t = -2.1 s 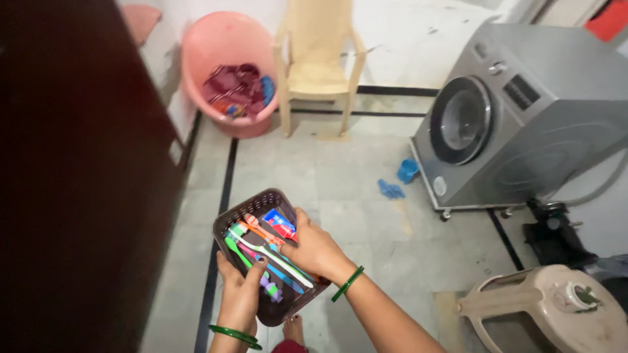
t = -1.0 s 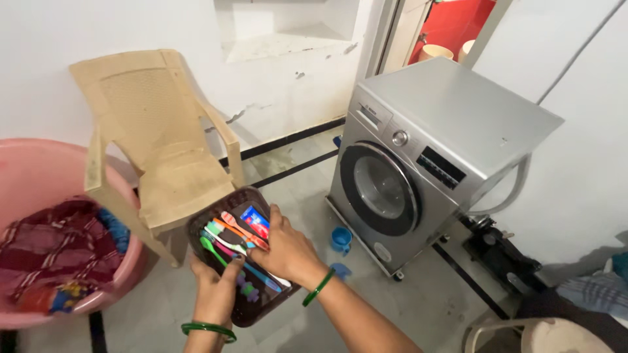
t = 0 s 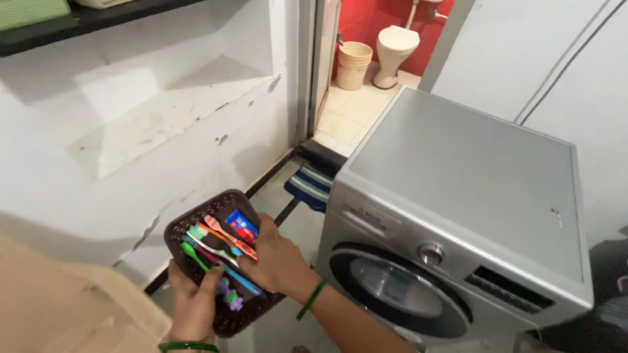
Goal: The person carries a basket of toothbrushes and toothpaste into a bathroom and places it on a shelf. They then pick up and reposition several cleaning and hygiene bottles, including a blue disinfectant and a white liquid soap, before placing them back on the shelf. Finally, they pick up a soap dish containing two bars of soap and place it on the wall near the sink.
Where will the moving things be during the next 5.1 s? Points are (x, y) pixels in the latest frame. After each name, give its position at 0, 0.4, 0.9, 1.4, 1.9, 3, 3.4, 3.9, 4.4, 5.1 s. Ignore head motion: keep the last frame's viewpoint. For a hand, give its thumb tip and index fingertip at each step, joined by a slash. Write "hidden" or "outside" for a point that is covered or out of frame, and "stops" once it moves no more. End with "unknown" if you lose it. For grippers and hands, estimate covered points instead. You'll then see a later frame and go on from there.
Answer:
brown plastic basket: (226, 263) (230, 186) (241, 124) (274, 97) (319, 79) (382, 32) (398, 24) (405, 19) (410, 16) (405, 6)
bunch of colorful toothbrushes: (218, 255) (228, 180) (240, 119) (273, 94) (319, 78) (381, 31) (397, 24) (404, 18) (408, 16) (404, 5)
left hand: (218, 268)/(184, 252) (228, 187)/(211, 178) (238, 128)/(212, 126) (271, 100)/(256, 96) (315, 85)/(303, 84) (373, 37)/(372, 30) (390, 31)/(388, 23) (396, 27)/(393, 17) (398, 28)/(395, 18) (398, 8)/outside
right hand: (243, 260)/(263, 215) (244, 187)/(267, 151) (250, 119)/(272, 99) (280, 89)/(302, 78) (324, 69)/(343, 64) (385, 28)/(403, 24) (402, 22)/(420, 17) (411, 13)/(427, 10) (416, 8)/(432, 7) (411, 4)/(425, 2)

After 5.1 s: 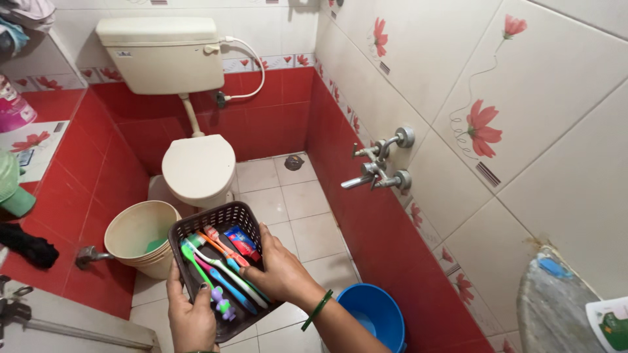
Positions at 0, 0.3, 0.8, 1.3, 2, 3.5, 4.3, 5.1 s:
brown plastic basket: (226, 270) (195, 253) (114, 209) (118, 161) (84, 114) (34, 55) outside (62, 69)
bunch of colorful toothbrushes: (222, 270) (191, 255) (110, 210) (114, 160) (83, 113) (32, 57) outside (57, 70)
left hand: (208, 284)/(180, 256) (176, 268)/(147, 242) (100, 226)/(71, 207) (106, 176)/(79, 162) (73, 127)/(45, 117) (14, 76)/outside outside (53, 83)/(41, 90)
right hand: (245, 272)/(267, 222) (213, 255)/(239, 207) (130, 206)/(152, 166) (128, 151)/(144, 127) (124, 122)/(119, 108) (61, 76)/(55, 68) (7, 82)/(1, 73) (80, 85)/(71, 77)

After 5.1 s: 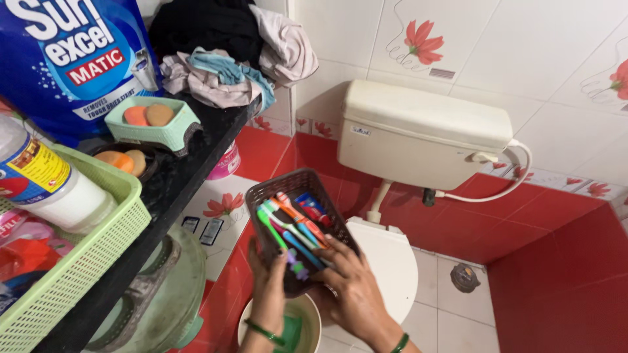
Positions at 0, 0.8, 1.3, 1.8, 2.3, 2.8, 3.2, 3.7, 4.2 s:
brown plastic basket: (299, 230) (318, 251) (299, 258) (301, 267) (289, 266) (287, 265) (270, 277) (265, 285) (268, 283)
bunch of colorful toothbrushes: (292, 230) (307, 241) (294, 259) (298, 254) (317, 229) (281, 246) (257, 262) (263, 278) (266, 276)
left hand: (280, 253)/(255, 236) (305, 284)/(273, 246) (282, 293)/(247, 258) (291, 303)/(254, 265) (275, 301)/(237, 274) (282, 300)/(250, 272) (268, 303)/(241, 285) (263, 305)/(241, 293) (267, 303)/(244, 290)
right hand: (321, 291)/(316, 277) (322, 242)/(322, 231) (317, 217)/(321, 223) (299, 248)/(305, 242) (318, 216)/(314, 219) (285, 242)/(289, 235) (269, 257)/(273, 253) (216, 229)/(204, 223) (214, 230)/(208, 220)

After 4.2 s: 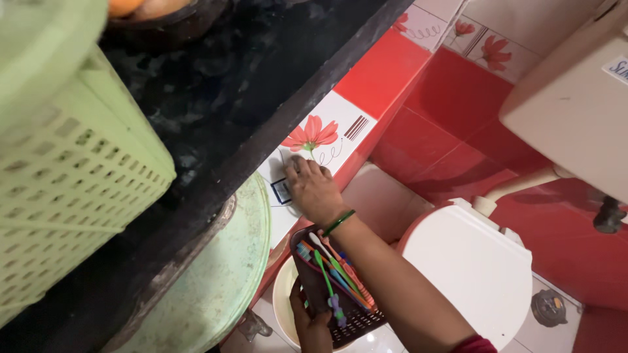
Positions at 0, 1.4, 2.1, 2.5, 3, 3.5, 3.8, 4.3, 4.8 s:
brown plastic basket: (337, 284) (324, 264) (341, 286) (386, 303) (404, 246) (397, 280) (442, 285) (477, 266) (493, 183)
bunch of colorful toothbrushes: (337, 273) hidden (347, 277) (382, 297) (401, 256) (400, 282) (441, 284) (473, 271) (462, 236)
small blue and white sachets: (283, 189) (303, 188) (383, 199) (555, 262) outside (591, 319) (611, 331) outside hidden
left hand: (329, 314)/(301, 277) (323, 288)/(297, 260) (348, 313)/(321, 280) outside/(325, 305) outside outside/(370, 328) outside/(418, 313) outside/(516, 339) unknown
right hand: (293, 186)/(290, 167) (307, 215)/(303, 205) (381, 205)/(387, 180) (533, 246)/(542, 222) outside (558, 280)/(544, 267) (573, 302)/(561, 287) (624, 300)/(621, 290) unknown

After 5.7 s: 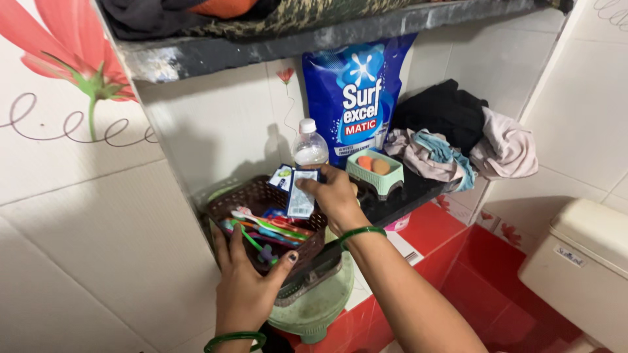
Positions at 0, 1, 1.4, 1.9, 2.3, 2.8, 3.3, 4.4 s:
brown plastic basket: (267, 227) (254, 236) (254, 236) (254, 236) (254, 236) (254, 236) (244, 225) (411, 293)
bunch of colorful toothbrushes: (268, 229) (252, 233) (252, 233) (252, 233) (252, 233) (252, 233) (244, 226) (404, 291)
small blue and white sachets: (295, 188) (422, 278) (401, 282) hidden hidden hidden hidden hidden
left hand: (288, 254)/(233, 223) (411, 313)/(399, 281) (388, 305)/(377, 277) (343, 306)/(331, 282) (345, 291)/(330, 265) (320, 274)/(313, 248) (269, 253)/(255, 236) (390, 313)/(353, 277)
right hand: (299, 183)/(302, 172) (426, 267)/(424, 262) (406, 274)/(404, 270) (340, 266)/(340, 261) (347, 282)/(345, 271) (327, 258)/(345, 228) (284, 255)/(292, 207) (460, 304)/(464, 295)

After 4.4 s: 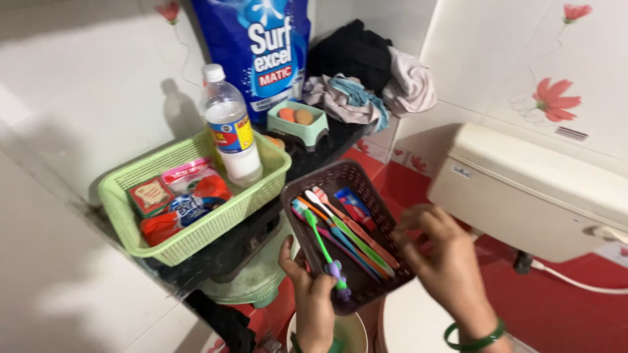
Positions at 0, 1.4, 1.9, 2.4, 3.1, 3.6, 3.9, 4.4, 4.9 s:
brown plastic basket: (350, 235) (363, 262) (365, 266) (368, 263) (366, 250) (430, 258) (562, 331) outside hidden
bunch of colorful toothbrushes: (343, 235) (352, 250) (360, 258) (352, 248) (359, 249) (423, 255) (556, 331) outside hidden
left hand: (334, 263)/(293, 235) (355, 293)/(315, 251) (361, 292)/(321, 251) (372, 295)/(328, 257) (362, 271)/(323, 257) (434, 273)/(389, 251) outside/(525, 311) outside unknown
right hand: (399, 240)/(401, 230) (369, 248)/(383, 261) (394, 246)/(404, 248) (373, 279)/(386, 277) (409, 324)/(409, 302) (486, 340)/(484, 334) outside outside unknown

